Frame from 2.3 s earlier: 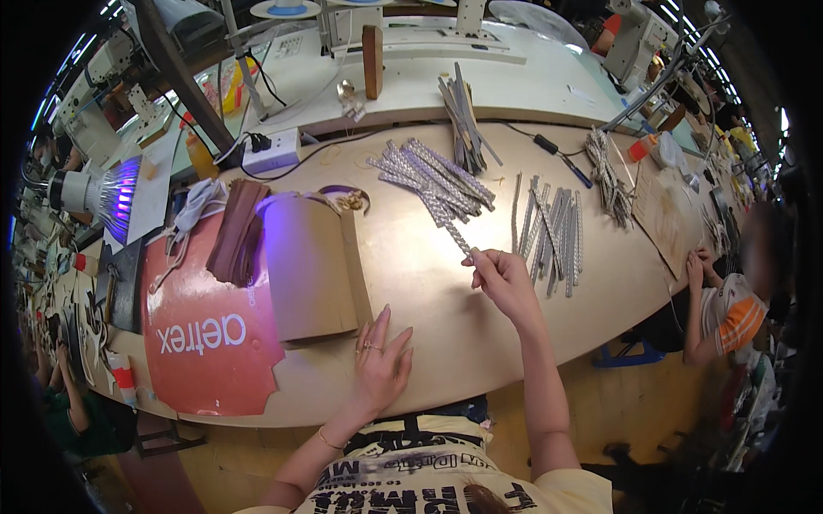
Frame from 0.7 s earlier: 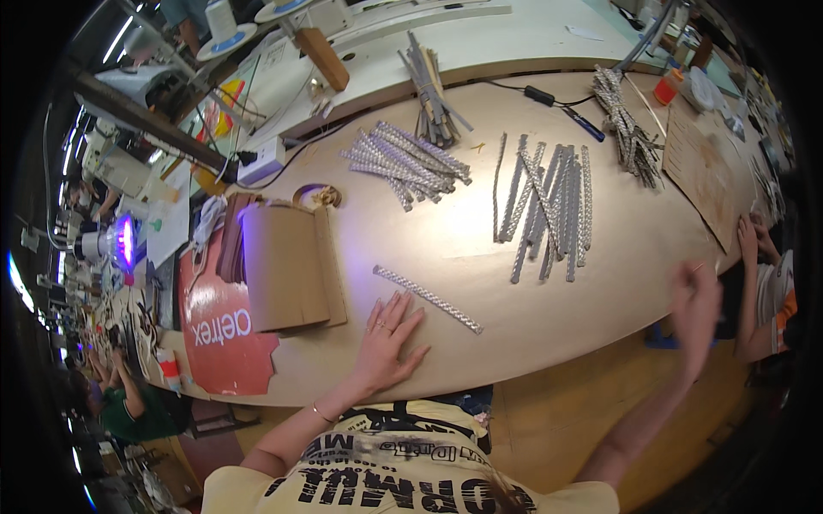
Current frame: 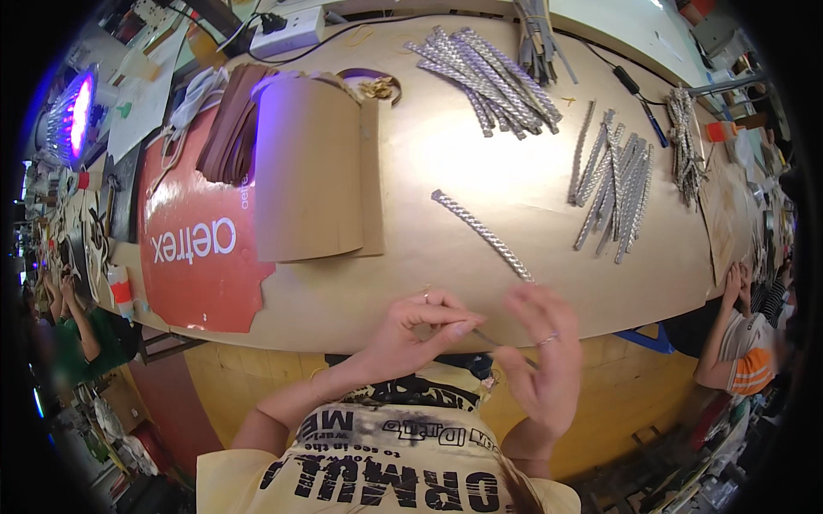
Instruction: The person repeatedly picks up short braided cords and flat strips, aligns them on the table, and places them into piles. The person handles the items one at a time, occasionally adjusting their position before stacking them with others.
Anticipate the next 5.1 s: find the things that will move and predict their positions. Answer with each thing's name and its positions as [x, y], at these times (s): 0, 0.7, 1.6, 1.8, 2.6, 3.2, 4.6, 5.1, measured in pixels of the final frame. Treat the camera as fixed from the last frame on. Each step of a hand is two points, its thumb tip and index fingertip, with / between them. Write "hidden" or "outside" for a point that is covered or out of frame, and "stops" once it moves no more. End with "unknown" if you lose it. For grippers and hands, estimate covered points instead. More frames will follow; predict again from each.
silver braided cord: [486, 233] [488, 249] [452, 233] [450, 232] [468, 242] [465, 243] [482, 262] [483, 261]
gray flat strip: [494, 343] [529, 287] [484, 256] [484, 256] [475, 254] [470, 253] [483, 269] [483, 267]
left hand: [464, 323]/[478, 317] [478, 300]/[473, 238] [449, 292]/[440, 242] [447, 292]/[441, 239] [440, 283]/[441, 231] [437, 282]/[436, 231] [448, 302]/[475, 259] [446, 287]/[445, 230]
right hand: [499, 323]/[520, 286] [511, 268]/[511, 274] [461, 234]/[463, 244] [459, 233]/[462, 245] [484, 253]/[488, 269] [478, 255]/[484, 269] [500, 278]/[503, 293] [497, 278]/[501, 295]

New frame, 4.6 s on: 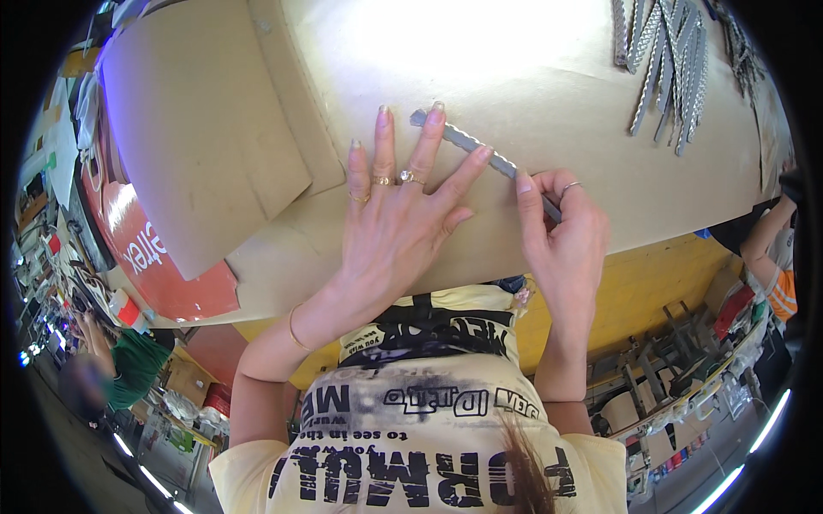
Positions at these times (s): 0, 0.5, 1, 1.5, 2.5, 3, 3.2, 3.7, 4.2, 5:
silver braided cord: [495, 154] [496, 154] [479, 139] [495, 149] [486, 147] [481, 146] [480, 146] [480, 147] [487, 148] [486, 144]
gray flat strip: [499, 163] [498, 162] [482, 147] [497, 157] [484, 153] stops
left hand: [458, 212]/[484, 152] [450, 196]/[431, 118] [478, 237]/[487, 163] [490, 232]/[484, 152] [502, 238]/[522, 172] [503, 244]/[525, 180] [510, 248]/[541, 189] [513, 249]/[547, 194] unknown
right hand: [525, 178]/[530, 196] [521, 177]/[529, 199] [507, 158]/[513, 170] [550, 187]/[551, 202] [564, 208]/[566, 215] [562, 206]/[564, 215] [562, 208]/[565, 218] [571, 217]/[570, 221] [554, 240]/[577, 215] [548, 217]/[563, 197]

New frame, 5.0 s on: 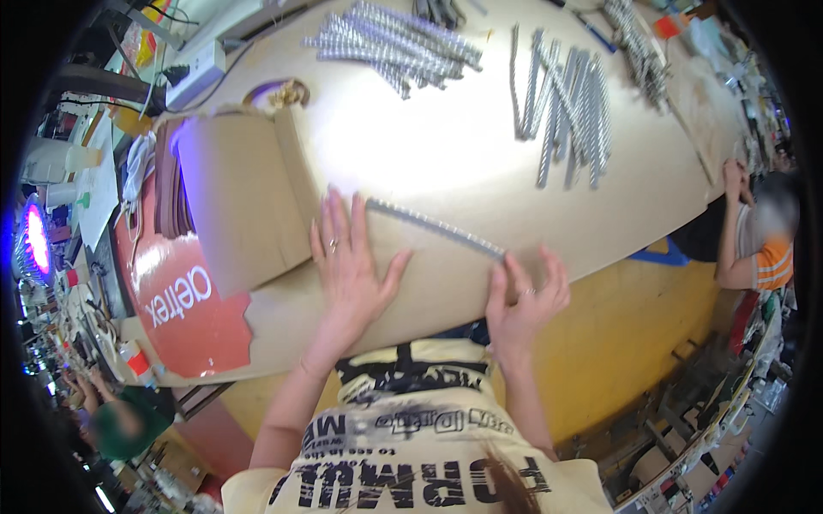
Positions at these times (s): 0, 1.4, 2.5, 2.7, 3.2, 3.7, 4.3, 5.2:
silver braided cord: hidden [369, 30] [432, 226] [420, 229] stops
bundle of gray and tan flat strips: [438, 9] [438, 9] [438, 9] [438, 9] outside outside outside outside
left hand: [405, 251]/[360, 195] outside [426, 262]/[407, 204] [428, 260]/[408, 205] [420, 252]/[412, 209] [423, 45]/outside [386, 48]/outside [338, 50]/[349, 12]
right hand: [495, 271]/[504, 252] [401, 48]/[413, 46] [506, 158]/[515, 149] [495, 78]/[504, 73] outside outside outside outside

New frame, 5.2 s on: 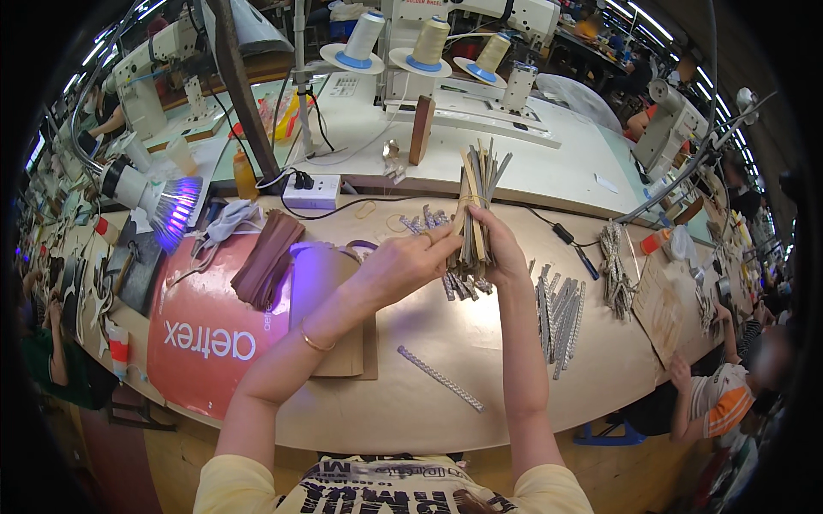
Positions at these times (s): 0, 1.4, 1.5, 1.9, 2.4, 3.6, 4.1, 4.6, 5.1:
bundle of gray and tan flat strips: [475, 209] [477, 211] [485, 211] [516, 225] [506, 236] [486, 238] [486, 238] [484, 238] [523, 208]
few tan and gray flat strips: hidden [459, 231] [458, 236] [395, 268] [426, 293] [417, 299] stops
left hand: [438, 260]/[455, 243] [424, 272]/[446, 252] [412, 288]/[435, 265] [376, 308]/[382, 282] [449, 348]/[453, 328] [450, 288]/[439, 296] [453, 290]/[445, 296] [444, 277]/[440, 286] [425, 324]/[420, 330]
right hand: [472, 206]/[461, 211] [467, 191]/[460, 202] [475, 191]/[468, 201] [514, 200]/[503, 210] [507, 209]/[492, 221] [472, 219]/[469, 221] [468, 223]/[468, 221] [470, 222]/[467, 223] [507, 192]/[505, 199]

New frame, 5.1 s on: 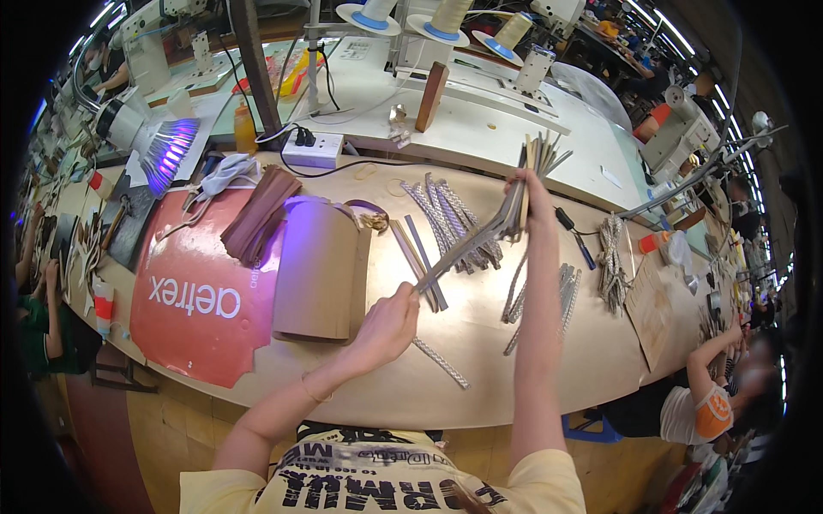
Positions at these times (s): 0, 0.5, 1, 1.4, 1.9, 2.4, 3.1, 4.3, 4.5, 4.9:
bundle of gray and tan flat strips: [527, 186] [507, 164] stops
few gray flat strips: [458, 253] [404, 239] [405, 244] [415, 251] [416, 230] [432, 256] stops
tan flat strip: hidden [424, 247] [422, 237] [420, 229] hidden hidden hidden hidden hidden hidden
gray flat strip with tan backing: hidden hidden hidden hidden [404, 233] [402, 249] [392, 293] [393, 308] stops
left hand: [418, 293]/[412, 299] [401, 285]/[403, 293] [410, 294]/[418, 301] [426, 287]/[423, 281] [416, 369]/[422, 346] [386, 351]/[393, 327] [393, 337]/[401, 322] [400, 352]/[413, 331] stops
right hand: [513, 169]/[509, 176] [495, 160]/[521, 147] [434, 252]/[440, 250] [423, 247]/[439, 249] [408, 262]/[426, 247] [434, 286]/[431, 287] [439, 349]/[445, 339] [428, 354]/[428, 350] stops

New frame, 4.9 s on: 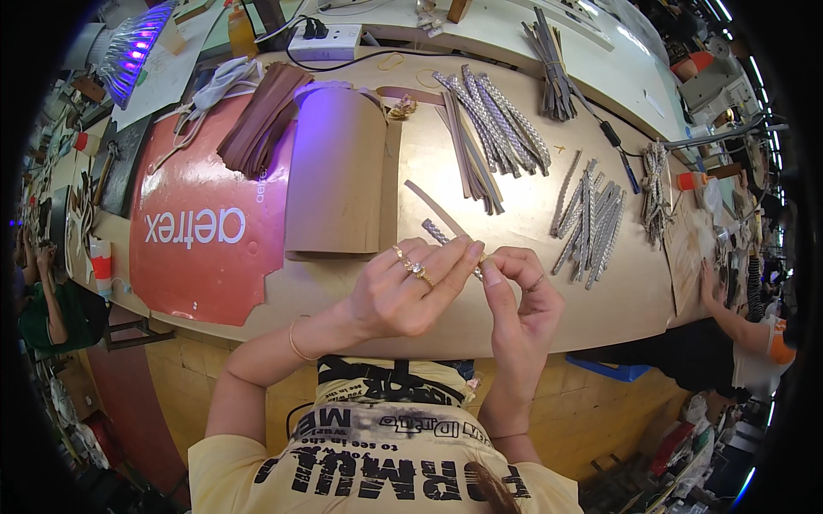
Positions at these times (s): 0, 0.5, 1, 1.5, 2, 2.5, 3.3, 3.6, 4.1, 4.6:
gray flat strip with tan backing: [441, 213] [443, 214] [441, 219] [448, 227] [447, 225] [431, 226] [431, 226] [450, 225] [475, 239] [469, 248]
left hand: [446, 273]/[468, 242] [449, 271]/[469, 243] [450, 274]/[470, 244] [455, 271]/[474, 245] [454, 267]/[471, 244] [463, 268]/[472, 248] [461, 267]/[471, 245] [451, 249]/[460, 243] stops
right hand: [485, 272]/[483, 267] [487, 271]/[483, 264] [487, 271]/[484, 269] [487, 268]/[483, 266] [489, 268]/[485, 266] [482, 270]/[481, 266] [478, 270]/[480, 265] [462, 264]/[469, 255] [464, 263]/[470, 254] [469, 262]/[473, 253]

